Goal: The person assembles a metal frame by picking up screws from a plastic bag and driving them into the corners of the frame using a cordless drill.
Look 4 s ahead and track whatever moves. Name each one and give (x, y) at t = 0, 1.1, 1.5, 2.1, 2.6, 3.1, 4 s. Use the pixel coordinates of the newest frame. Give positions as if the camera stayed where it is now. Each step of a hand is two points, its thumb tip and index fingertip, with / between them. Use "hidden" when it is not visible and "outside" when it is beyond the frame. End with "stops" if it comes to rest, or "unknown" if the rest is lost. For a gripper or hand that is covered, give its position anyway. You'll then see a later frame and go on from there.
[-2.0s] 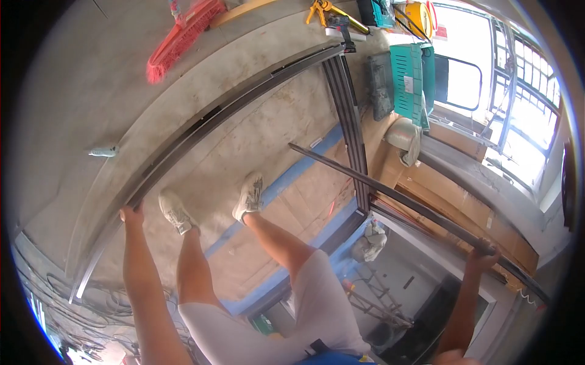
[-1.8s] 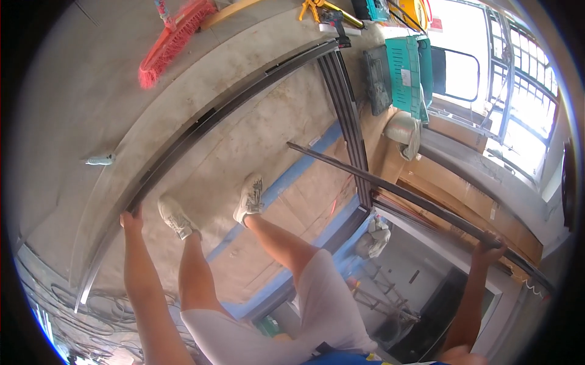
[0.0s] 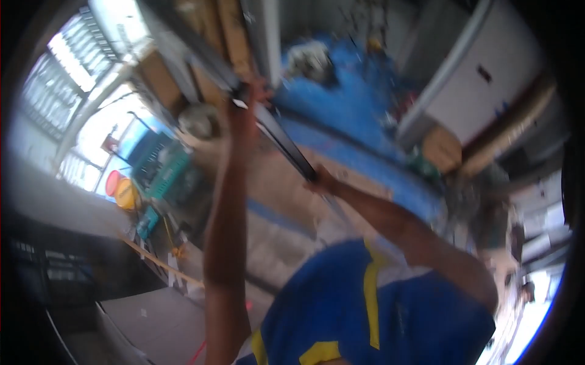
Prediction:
long dark metal bar: (277, 135) (321, 129) (321, 130) (330, 149) (335, 151) stops
left hand: (259, 86)/(261, 80) (260, 92)/(256, 95) (298, 116)/(289, 121) (312, 138)/(310, 143) (313, 139)/(311, 144) (320, 155)/(311, 158) (259, 167)/(258, 170)
right hand: (306, 181)/(315, 180) (370, 173)/(368, 167) (385, 185)/(385, 180) (379, 192)/(379, 188) (380, 184)/(380, 183) (372, 188)/(374, 188) (339, 130)/(343, 131)

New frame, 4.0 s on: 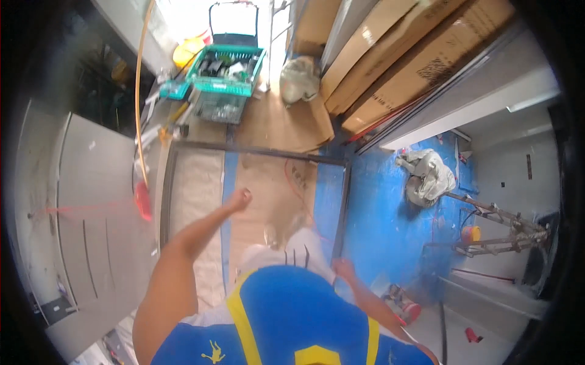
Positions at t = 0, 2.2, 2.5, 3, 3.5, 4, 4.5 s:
shorter dark metal bar: hidden outside outside outside (156, 29) (147, 99) (215, 139)
left hand: (251, 197)/(250, 194) (226, 150)/(222, 153) (224, 163)/(221, 166) (187, 178)/(186, 179) (204, 211)/(204, 214) (253, 196)/(254, 199) (174, 160)/(173, 144)
right hand: (332, 262)/(333, 266) outside outside outside (150, 8)/(156, 24) (177, 120)/(191, 128) (201, 155)/(215, 160)

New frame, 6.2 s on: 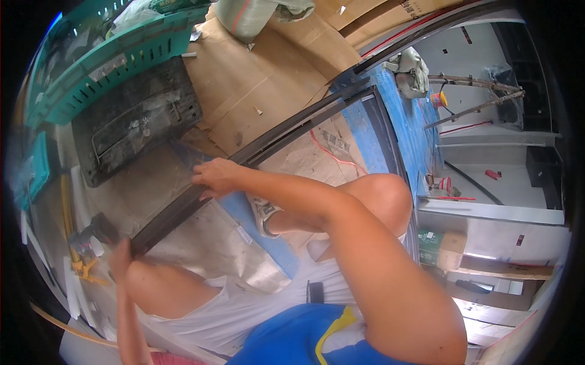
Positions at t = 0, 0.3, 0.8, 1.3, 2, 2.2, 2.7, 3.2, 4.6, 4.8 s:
shorter dark metal bar: (245, 155) (211, 173) (179, 184) (124, 238) stops
clear plastic bag of hardware: (154, 111) (154, 111) (154, 111) (144, 124) (130, 178) (139, 183) (144, 189) (150, 182) (153, 192) (167, 187)
left hand: (142, 253)/(130, 247) (147, 249)/(133, 243) (130, 256)/(113, 245) (92, 256)/(84, 247) (115, 168)/(139, 145) (123, 172)/(147, 151) (129, 175)/(149, 159) (134, 177)/(153, 156) (137, 204)/(151, 181) (147, 199)/(164, 180)
right hand: (204, 201)/(200, 185) (204, 193)/(198, 176) (197, 164)/(198, 159) (147, 103)/(157, 103) (164, 128)/(149, 141) (159, 150)/(148, 149) (160, 162)/(163, 143) (163, 159)/(164, 138) (127, 119)/(128, 116) (131, 114)/(128, 110)

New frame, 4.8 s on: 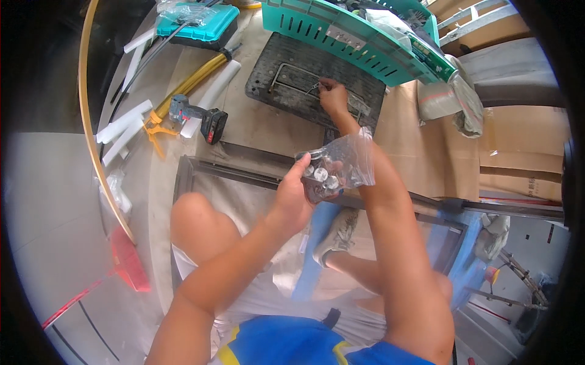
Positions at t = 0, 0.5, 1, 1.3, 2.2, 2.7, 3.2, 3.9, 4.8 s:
clear plastic bag of hardware: (336, 167) (337, 165) (343, 171) (334, 170) (355, 160) (343, 168) (339, 163) (349, 168) (371, 188)
bunch of small silver screws: (317, 87) (316, 82) (301, 80) stops
bunch of small silver screws: hidden hidden hidden hidden hidden hidden (345, 103) (324, 109) (324, 109)
left hand: (303, 155)/(327, 158) (301, 153)/(325, 156) (309, 155)/(334, 160) (301, 157)/(328, 161) (322, 160)/(344, 147) (325, 169)/(336, 155) (312, 167)/(328, 153) (315, 156)/(345, 152) (333, 175)/(362, 163)
right hand: (318, 84)/(318, 79) (319, 82)/(321, 79) (311, 90)/(320, 95) (343, 95)/(344, 97) (374, 160)/(369, 148) (346, 181)/(349, 169) (346, 99)/(346, 103) (379, 166)/(379, 157) (382, 188)/(368, 192)

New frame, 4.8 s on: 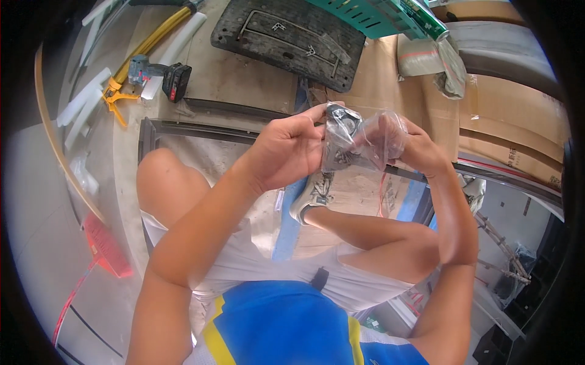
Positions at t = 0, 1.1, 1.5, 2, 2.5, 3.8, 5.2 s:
clear plastic bag of hardware: (358, 139) (361, 130) (361, 131) (358, 133) (355, 126) hidden hidden
left hand: (320, 122)/(350, 110) (344, 134)/(347, 109) (342, 136)/(346, 118) (343, 140)/(345, 119) (335, 136)/(338, 112) (112, 131)/(112, 128) (163, 138)/(168, 139)
right hand: (374, 138)/(358, 142) (359, 134)/(357, 136) (357, 136)/(355, 133) (353, 147)/(352, 137) (367, 136)/(366, 131) (362, 22)/(361, 19) (262, 36)/(265, 41)

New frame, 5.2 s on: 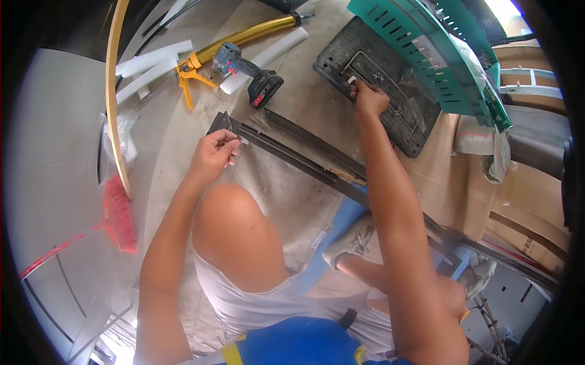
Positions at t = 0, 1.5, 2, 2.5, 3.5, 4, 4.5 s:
long dark metal bar: (216, 128) (176, 218) stops
small metal corner piece: (243, 141) (234, 121) (233, 121) (234, 124) hidden hidden hidden
left hand: (236, 141)/(239, 144) (216, 168)/(204, 138) (216, 170)/(207, 134) (216, 171)/(206, 134) (213, 169)/(206, 135) (217, 167)/(210, 136) (222, 171)/(212, 138)
right hand: (357, 78)/(357, 83) (237, 121)/(237, 121) (238, 122)/(239, 121) (238, 122)/(239, 123) (313, 88)/(312, 83) (375, 78)/(384, 78) (265, 107)/(268, 100)

